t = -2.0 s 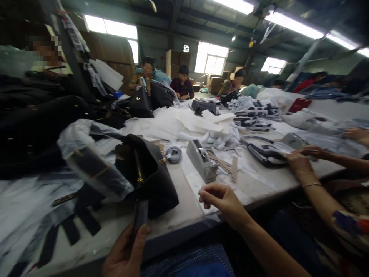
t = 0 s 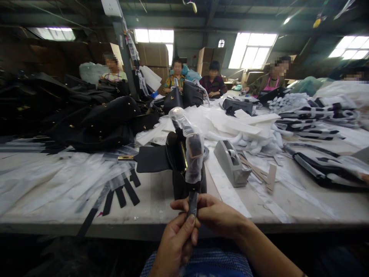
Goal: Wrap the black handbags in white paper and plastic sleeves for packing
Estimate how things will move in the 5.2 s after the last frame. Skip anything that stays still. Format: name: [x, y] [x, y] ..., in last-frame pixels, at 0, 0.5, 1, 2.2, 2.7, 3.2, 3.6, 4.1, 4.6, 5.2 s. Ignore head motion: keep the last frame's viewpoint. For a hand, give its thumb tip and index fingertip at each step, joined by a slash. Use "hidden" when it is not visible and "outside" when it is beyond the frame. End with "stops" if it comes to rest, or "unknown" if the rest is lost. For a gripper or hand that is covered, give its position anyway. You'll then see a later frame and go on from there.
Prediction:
black handbag with wrapped handle: [184, 165] [185, 169] [185, 162] [203, 169] [206, 173] [208, 176] [191, 170] [200, 167] [197, 173] [192, 167]
clear plastic strap sleeve: hidden hidden hidden hidden hidden [122, 161] [164, 147] [161, 172] [172, 183] [164, 213]
left hand: [195, 213]/[197, 225] [194, 211]/[197, 225] [145, 193]/[155, 200] [182, 201]/[188, 213] [125, 165]/[123, 163] [125, 156]/[121, 159] [177, 145]/[177, 139] [161, 115]/[164, 120] [168, 148]/[171, 159] [170, 188]/[166, 183]
right hand: [192, 221]/[186, 213] [207, 176]/[200, 187] [185, 55]/[189, 85] [178, 177]/[180, 188] unknown

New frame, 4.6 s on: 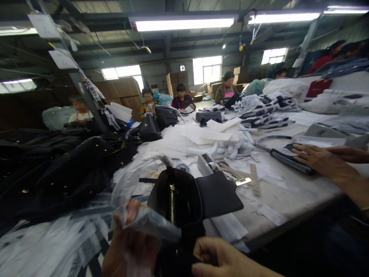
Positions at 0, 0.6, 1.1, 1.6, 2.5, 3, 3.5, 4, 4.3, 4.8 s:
black handbag with wrapped handle: [178, 208] [172, 201] [172, 202] [171, 200] [164, 201] [165, 199] [169, 195] [166, 194] [163, 197] [162, 199]
clear plastic strap sleeve: [138, 246] outside [176, 274] outside outside outside [171, 243] [167, 241] [168, 232] [167, 244]
left hand: [127, 202]/[138, 209] [149, 241]/[147, 231] [177, 267]/[179, 266] outside outside [167, 267]/[174, 266] [170, 222]/[171, 220] [167, 233]/[167, 229] [168, 246]/[171, 231] outside/[182, 259]
right hand: [189, 256]/[196, 256] [184, 242]/[181, 246] [178, 253]/[179, 253] [176, 248]/[175, 252] [162, 239]/[160, 240] [163, 238]/[162, 245] [173, 222]/[176, 229] [167, 221]/[173, 231] [167, 222]/[172, 233] [165, 220]/[172, 238]

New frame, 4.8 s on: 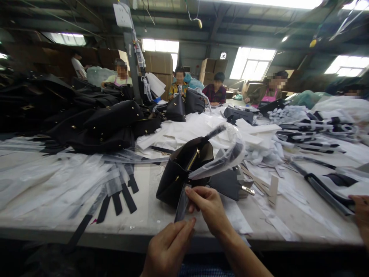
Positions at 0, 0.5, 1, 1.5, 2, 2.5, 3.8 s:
black handbag with wrapped handle: [186, 171] [186, 171] [183, 172] [181, 174] [179, 175] [184, 168] [180, 167]
clear plastic strap sleeve: [182, 206] [179, 199] [177, 198] [173, 196] [169, 195] [173, 198] [175, 202]
left hand: [183, 233]/[194, 222] [184, 204]/[182, 205] [179, 204]/[173, 202] unknown
right hand: [186, 187]/[187, 204] [181, 190]/[182, 204] [246, 167]/[244, 173] [260, 178]/[252, 182] [242, 202]/[238, 206] [174, 192]/[178, 207] [172, 217]/[164, 200]

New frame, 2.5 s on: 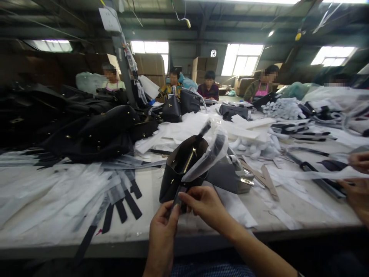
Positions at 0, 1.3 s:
left hand: [181, 204]/[180, 203] [180, 207]/[183, 217]
right hand: [179, 194]/[184, 209] [179, 219]/[170, 203]

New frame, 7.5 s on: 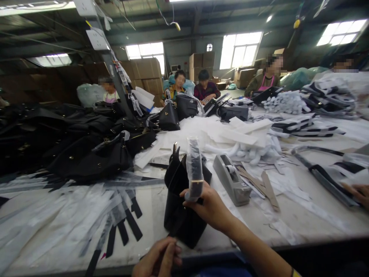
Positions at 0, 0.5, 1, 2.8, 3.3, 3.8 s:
black handbag with wrapped handle: [186, 200] [195, 196] [197, 193] hidden [192, 198] [193, 204]
clear plastic strap sleeve: hidden hidden hidden [67, 196] [167, 258] [169, 252]
right hand: [184, 203]/[181, 198] [183, 208]/[177, 212] [205, 234]/[198, 232] unknown

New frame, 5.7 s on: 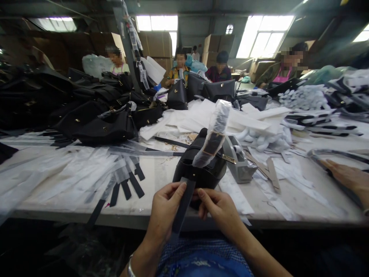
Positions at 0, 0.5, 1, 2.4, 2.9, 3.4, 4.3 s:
black handbag with wrapped handle: [201, 165] [199, 163] [198, 165] [198, 173] [196, 174] [196, 173] [198, 168]
clear plastic strap sleeve: [183, 206] [180, 203] [186, 191] [184, 193] stops
left hand: [187, 184]/[188, 186] [178, 182]/[181, 181] [184, 195]/[185, 189] [188, 200]/[181, 195] [186, 200]/[179, 196] [186, 200]/[179, 196] [184, 200]/[186, 212]
right hand: [197, 190]/[191, 200] [185, 183]/[185, 195] [186, 182]/[189, 196] [245, 164]/[241, 164] [259, 154]/[250, 159] [251, 181]/[247, 184] [191, 195]/[187, 203]

